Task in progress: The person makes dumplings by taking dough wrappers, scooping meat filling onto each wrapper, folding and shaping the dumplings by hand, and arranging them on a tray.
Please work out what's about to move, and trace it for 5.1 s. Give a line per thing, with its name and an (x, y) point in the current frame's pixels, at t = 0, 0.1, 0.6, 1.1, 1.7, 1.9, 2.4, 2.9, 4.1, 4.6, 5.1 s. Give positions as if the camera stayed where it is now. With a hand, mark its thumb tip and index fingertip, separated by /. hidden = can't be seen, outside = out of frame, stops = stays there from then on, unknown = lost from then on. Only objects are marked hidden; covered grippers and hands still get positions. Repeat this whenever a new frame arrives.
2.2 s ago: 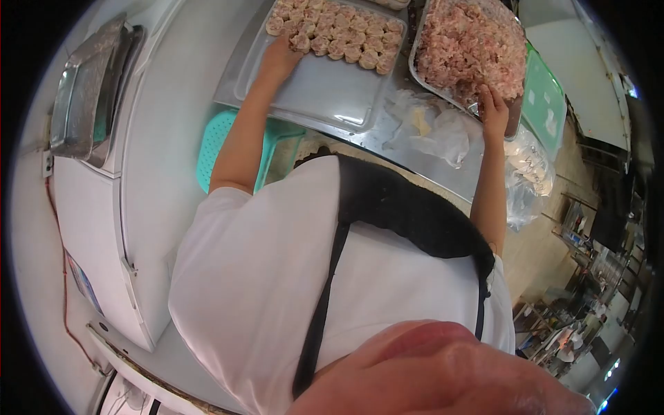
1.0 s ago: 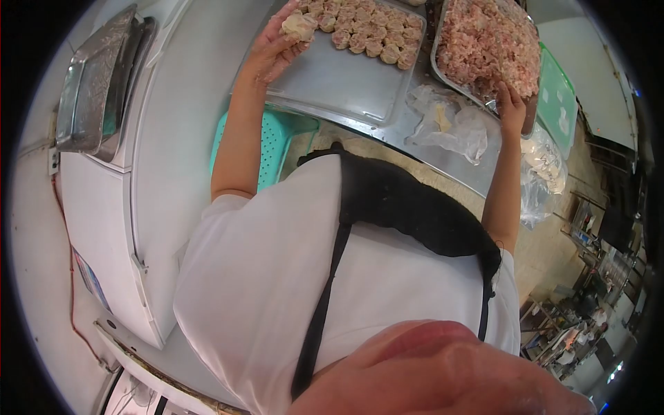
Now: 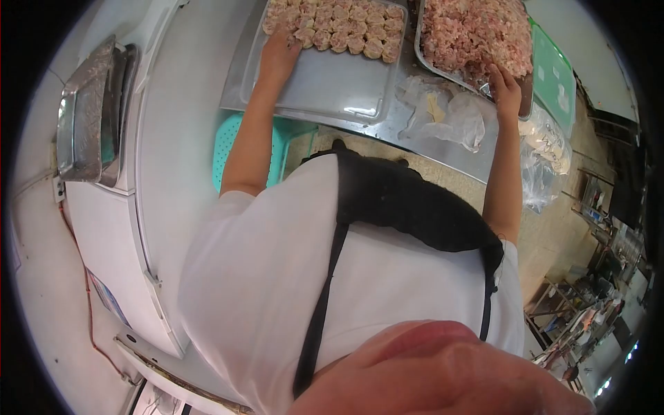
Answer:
flat filling spatula: (488, 55) (487, 56) (498, 59) (491, 58) (491, 69) (468, 72) (488, 84) (494, 75) (475, 79) (500, 76) (495, 75)
round dough wrapper with meat filling: (435, 107) (435, 107) (435, 107) (435, 107) (435, 107) (435, 107) (437, 107) (439, 108) (446, 106) (426, 98) (445, 93)
left hand: (302, 42)/(290, 23) (303, 41)/(294, 24) (295, 42)/(284, 35) (399, 55)/(393, 27) (369, 47)/(361, 26) (459, 117)/(460, 105) (458, 123)/(452, 116) (442, 114)/(434, 107) (445, 97)/(441, 93) (417, 96)/(420, 87) (441, 99)/(436, 92)
right hand: (493, 67)/(490, 62) (491, 68)/(488, 63) (501, 75)/(495, 68) (510, 87)/(505, 76) (515, 82)/(514, 77) (489, 89)/(485, 85) (504, 90)/(504, 86) (514, 82)/(515, 83) (493, 89)/(485, 87) (512, 86)/(496, 82) (501, 90)/(489, 88)

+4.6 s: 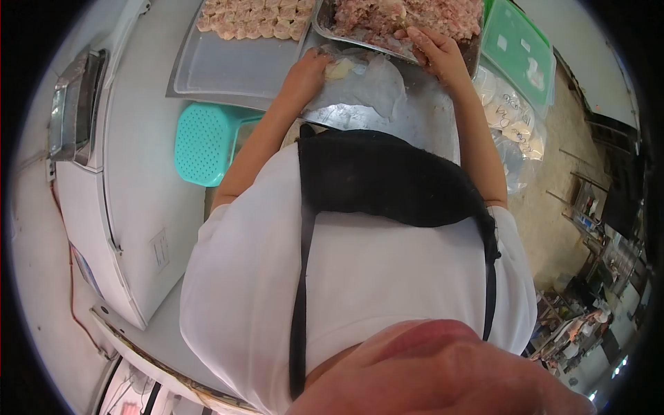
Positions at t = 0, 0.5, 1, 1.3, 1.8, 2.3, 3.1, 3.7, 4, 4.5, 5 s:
flat filling spatula: (398, 25) (389, 24) (377, 26) (373, 24) (390, 18) (387, 14) (400, 29) (404, 12) (430, 24) (416, 19) (428, 27)
round dough wrapper with meat filling: (338, 70) (351, 59) (348, 46) (343, 41) (355, 35) outside outside (361, 1) (373, 11) outside (390, 10)
left hand: (324, 67)/(329, 59) (342, 66)/(340, 60) (340, 40)/(345, 39) (317, 26)/(335, 24) (341, 33)/(329, 26) outside outside (385, 26)/outside (397, 33)/(393, 5) (388, 16)/outside (398, 24)/outside
right hand: (414, 32)/(398, 35) (397, 39)/(387, 41) (370, 53)/(373, 55) (365, 48)/(367, 39) (380, 41)/(380, 42) (399, 28)/(395, 26) (423, 32)/(427, 32) (442, 34)/(429, 26) (470, 45)/(457, 29) (442, 38)/(439, 28) (456, 43)/(446, 32)

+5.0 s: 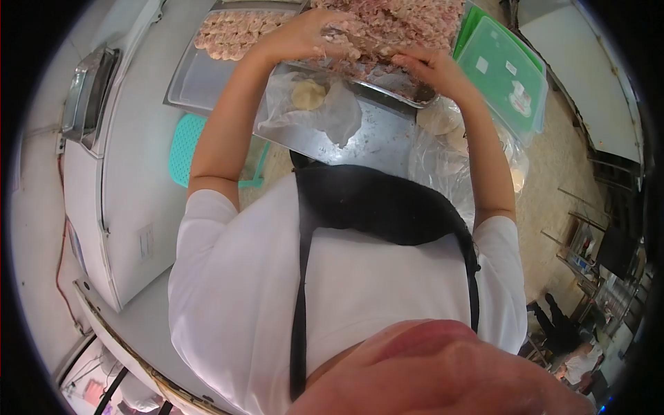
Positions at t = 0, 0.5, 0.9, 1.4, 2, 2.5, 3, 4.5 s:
flat filling spatula: (373, 47) (406, 45) (360, 45) (372, 37) (397, 63) (343, 55) (388, 49) (333, 62)
round dough wrapper with meat filling: (336, 33) (325, 25) (319, 35) (313, 35) (202, 61) (205, 53) hidden hidden
round pale dough wrapper: (308, 94) (308, 94) (308, 94) (308, 94) (308, 94) (308, 94) (308, 94) (257, 17)
left hand: (343, 47)/(345, 15) (355, 41)/(351, 1) (328, 53)/(332, 13) (330, 54)/(327, 31) (209, 69)/(202, 55) (210, 54)/(200, 41) (262, 82)/(266, 72) (253, 25)/(252, 15)
right hand: (401, 60)/(396, 51) (433, 61)/(432, 56) (412, 60)/(414, 46) (419, 63)/(420, 46) (409, 94)/(408, 88) (346, 87)/(347, 87) (406, 55)/(419, 59) (353, 68)/(356, 70)

